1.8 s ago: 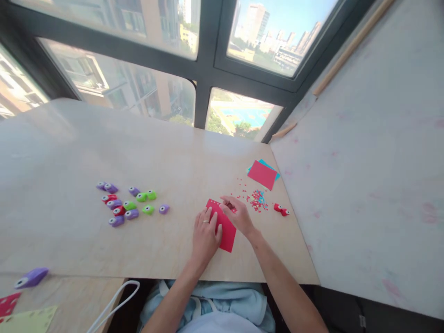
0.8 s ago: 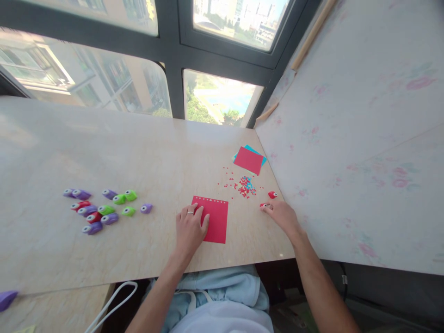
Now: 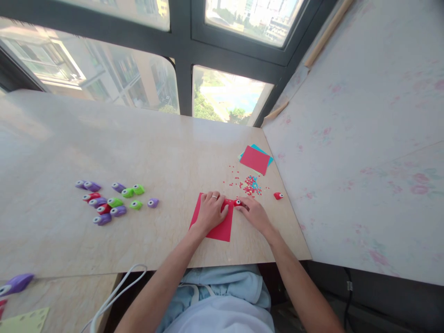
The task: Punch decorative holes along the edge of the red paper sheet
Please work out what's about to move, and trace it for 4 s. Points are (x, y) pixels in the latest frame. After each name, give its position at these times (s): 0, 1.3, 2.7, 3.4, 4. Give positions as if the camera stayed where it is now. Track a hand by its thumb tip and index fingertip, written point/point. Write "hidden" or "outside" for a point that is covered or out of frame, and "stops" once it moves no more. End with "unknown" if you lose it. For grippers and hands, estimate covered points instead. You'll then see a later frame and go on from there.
red craft punch: (239, 203) (238, 204) (239, 216) (238, 216) (236, 205)
right hand: (238, 207)/(236, 200) (237, 206)/(237, 200) (239, 219)/(236, 216) (238, 217)/(236, 213) (236, 208)/(235, 202)

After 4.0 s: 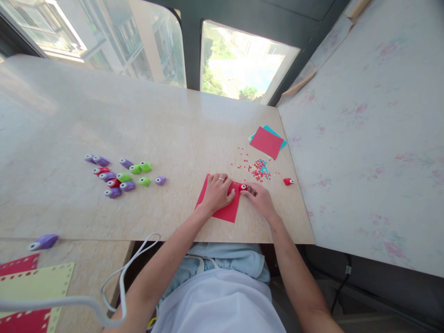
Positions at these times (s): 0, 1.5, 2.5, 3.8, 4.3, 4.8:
red craft punch: (243, 188) (240, 186) (239, 186) (239, 187) (239, 186) (238, 171)
left hand: (233, 190)/(231, 185) (231, 190)/(230, 184) (230, 186)/(230, 181) (229, 186)/(230, 181) (226, 186)/(227, 182) (222, 187)/(223, 184)
right hand: (242, 190)/(242, 185) (242, 189)/(242, 184) (239, 183)/(249, 196) (239, 183)/(248, 194) (238, 191)/(241, 179) (246, 181)/(248, 171)

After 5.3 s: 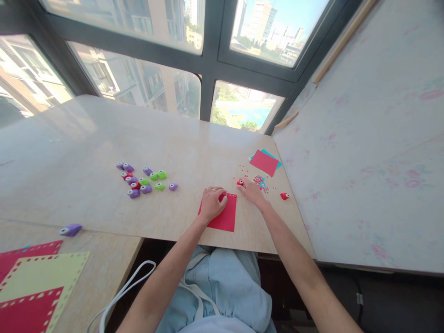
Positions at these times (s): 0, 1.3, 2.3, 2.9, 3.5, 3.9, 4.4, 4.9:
red craft punch: (241, 183) (195, 172) (169, 172) stops
left hand: (225, 197)/(227, 194) (223, 198)/(224, 197) (236, 200)/(236, 194) (232, 194)/(233, 196) (229, 189)/(231, 192) stops
right hand: (239, 186)/(238, 181) (193, 175)/(194, 175) (242, 190)/(240, 190) (242, 192)/(239, 192) (235, 193)/(232, 192) (234, 193)/(231, 192) (234, 193)/(230, 193) (237, 192)/(235, 193)

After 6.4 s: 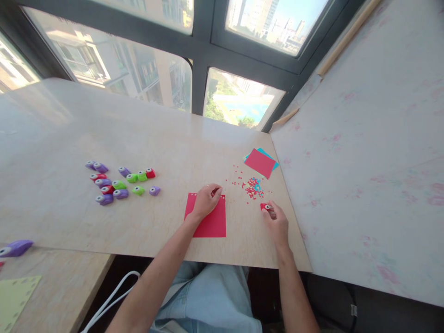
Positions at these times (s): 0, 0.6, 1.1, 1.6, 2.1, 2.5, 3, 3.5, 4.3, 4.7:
red craft punch: (266, 207) (232, 203) (232, 198) (231, 202) stops
right hand: (265, 210)/(267, 201) (226, 208)/(230, 203) (228, 201)/(231, 197) (227, 205)/(229, 200) (226, 206)/(228, 201) (227, 207)/(229, 203) (229, 205)/(229, 200) (227, 205)/(228, 201) (229, 204)/(227, 198) (229, 203)/(227, 196)

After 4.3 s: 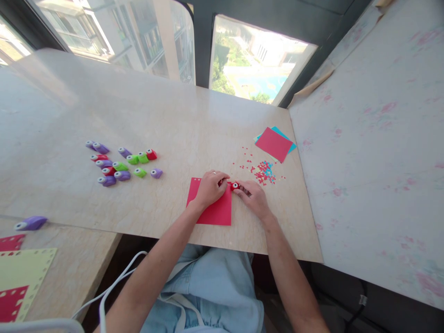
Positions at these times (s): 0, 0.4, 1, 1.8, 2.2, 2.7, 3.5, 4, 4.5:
right hand: (235, 190)/(233, 183) (234, 188)/(233, 181) (235, 188)/(234, 181) (234, 192)/(234, 184) (234, 192)/(233, 184) (233, 192)/(232, 182) (231, 193)/(232, 187) (231, 193)/(234, 185) (234, 186)/(238, 193)

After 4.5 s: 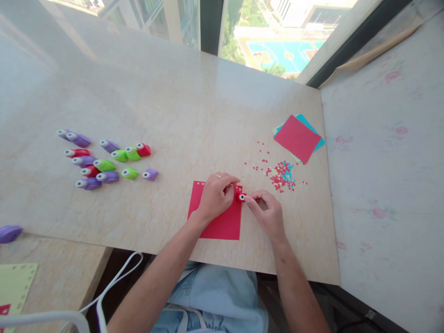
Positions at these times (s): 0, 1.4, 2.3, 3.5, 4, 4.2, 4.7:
red craft punch: (242, 197) (242, 198) (241, 197) (241, 195) (242, 197) (241, 197) (275, 185)
left hand: (227, 187)/(239, 184) (214, 220)/(218, 198) (214, 219)/(218, 198) (213, 218)/(217, 198) (211, 216)/(214, 198) stops
right hand: (246, 197)/(250, 203) (248, 194)/(249, 202) (240, 194)/(251, 208) (241, 194)/(254, 208) (253, 193)/(255, 205) (245, 202)/(249, 186) (277, 188)/(273, 184)

